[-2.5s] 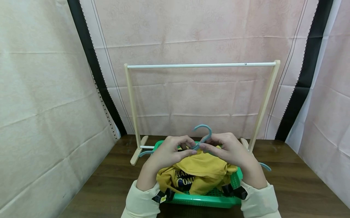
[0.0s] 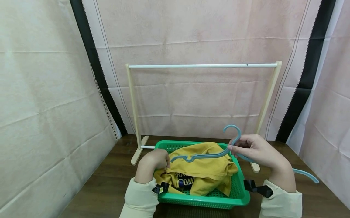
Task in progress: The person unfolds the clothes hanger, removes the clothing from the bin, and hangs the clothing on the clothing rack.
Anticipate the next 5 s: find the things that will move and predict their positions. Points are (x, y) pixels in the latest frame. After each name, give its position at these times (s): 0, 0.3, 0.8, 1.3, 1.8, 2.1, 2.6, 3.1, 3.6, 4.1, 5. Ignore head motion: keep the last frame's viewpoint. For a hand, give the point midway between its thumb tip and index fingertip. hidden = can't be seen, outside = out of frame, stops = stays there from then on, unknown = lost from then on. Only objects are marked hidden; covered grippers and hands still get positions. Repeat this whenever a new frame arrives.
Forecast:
light blue folding clothes hanger: (230, 149) (231, 149) (234, 147) (232, 143) (234, 139) (235, 139) (238, 140) (232, 142) (228, 139) (228, 139) (219, 141)
left hand: (167, 167) (169, 159) (173, 147) (177, 144) (173, 142) (172, 139) (172, 136) (175, 136) (181, 140) (181, 139) (186, 140)
right hand: (229, 148) (230, 149) (234, 146) (232, 143) (233, 140) (235, 140) (238, 142) (231, 142) (228, 140) (228, 141) (220, 143)

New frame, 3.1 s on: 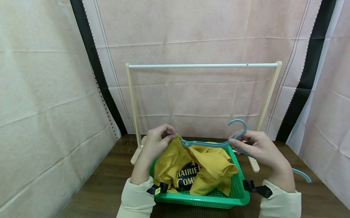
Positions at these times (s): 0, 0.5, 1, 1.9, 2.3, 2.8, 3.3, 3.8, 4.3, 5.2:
light blue folding clothes hanger: (232, 142) (228, 139) (228, 139) (219, 141) (221, 139) (220, 140) (222, 140) (213, 143) (218, 141) (206, 143)
left hand: (175, 136) (180, 140) (180, 138) (186, 140) (188, 143) (186, 143) (188, 143) (194, 143) (188, 147) (198, 148)
right hand: (231, 142) (228, 140) (227, 140) (220, 142) (221, 141) (220, 141) (221, 141) (214, 143) (217, 142) (204, 143)

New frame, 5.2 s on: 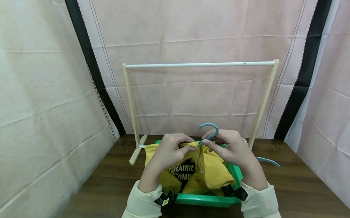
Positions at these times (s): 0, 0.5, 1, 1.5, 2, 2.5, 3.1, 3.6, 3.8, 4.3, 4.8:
light blue folding clothes hanger: (203, 142) (199, 142) (192, 134) (190, 131) (188, 130) (185, 129) (179, 127) (166, 119) (162, 118) (156, 120) (151, 122)
yellow printed T-shirt: (191, 168) (186, 169) (185, 167) (185, 167) (184, 167) (183, 166) (181, 165) (176, 162) stops
left hand: (196, 148) (194, 147) (188, 141) (186, 139) (186, 138) (183, 137) (177, 134) (166, 127) (162, 126) (156, 129) (151, 130)
right hand: (202, 142) (197, 141) (209, 135) (188, 150) (184, 160) (195, 156) (196, 156) (190, 164) (196, 162) (215, 154) (225, 149)

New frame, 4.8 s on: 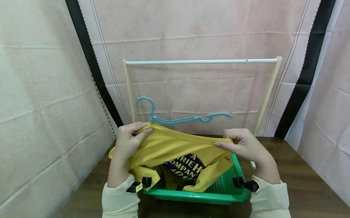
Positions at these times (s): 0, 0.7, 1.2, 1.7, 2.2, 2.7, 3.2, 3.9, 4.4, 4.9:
light blue folding clothes hanger: (152, 119) (155, 123) (166, 130) (173, 130) (176, 131) (178, 132) (178, 131) (179, 131) (181, 131) (191, 135)
yellow printed T-shirt: (177, 157) (178, 155) (181, 157) (184, 159) (186, 161) (186, 163) (187, 163) (187, 163) (188, 163) (192, 164)
left hand: (152, 127) (153, 131) (161, 137) (168, 138) (173, 139) (173, 140) (173, 139) (174, 138) (176, 138) (185, 142)
right hand: (226, 147) (232, 140) (229, 137) (216, 137) (204, 138) (203, 141) (215, 150) (213, 147) (212, 147) (203, 148)

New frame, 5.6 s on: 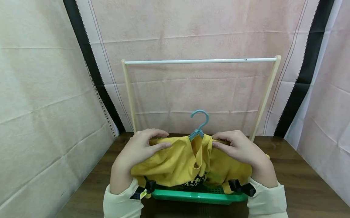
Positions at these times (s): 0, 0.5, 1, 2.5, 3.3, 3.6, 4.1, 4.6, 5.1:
light blue folding clothes hanger: (199, 132) (193, 135) (193, 136) (191, 135) (189, 133) (192, 135) (190, 134) (189, 130) (191, 125)
yellow printed T-shirt: (197, 163) (195, 164) (194, 164) (192, 163) (191, 162) (193, 163) (191, 162) (192, 160) (192, 158)
left hand: (170, 141) (177, 147) (183, 147) (186, 144) (184, 143) (187, 144) (184, 143) (182, 140) (181, 134)
right hand: (210, 145) (203, 146) (200, 146) (203, 144) (210, 150) (205, 150) (214, 147) (220, 148) (220, 142)

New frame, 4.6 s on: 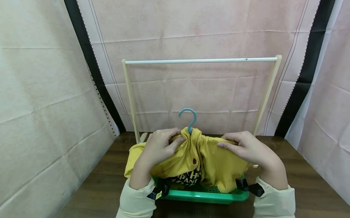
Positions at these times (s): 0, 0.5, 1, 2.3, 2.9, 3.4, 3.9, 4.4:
light blue folding clothes hanger: (190, 130) (192, 125) (194, 122) (200, 113) (207, 107) (213, 93) (212, 76) (212, 73)
yellow printed T-shirt: (192, 160) (192, 157) (192, 155) (195, 151) (197, 147) (201, 136) (199, 126) (201, 121)
left hand: (182, 140) (181, 133) (180, 130) (174, 125) (173, 127) stops
right hand: (220, 147) (221, 142) (222, 140) (226, 132) (231, 128) (236, 112) (233, 94) (231, 89)

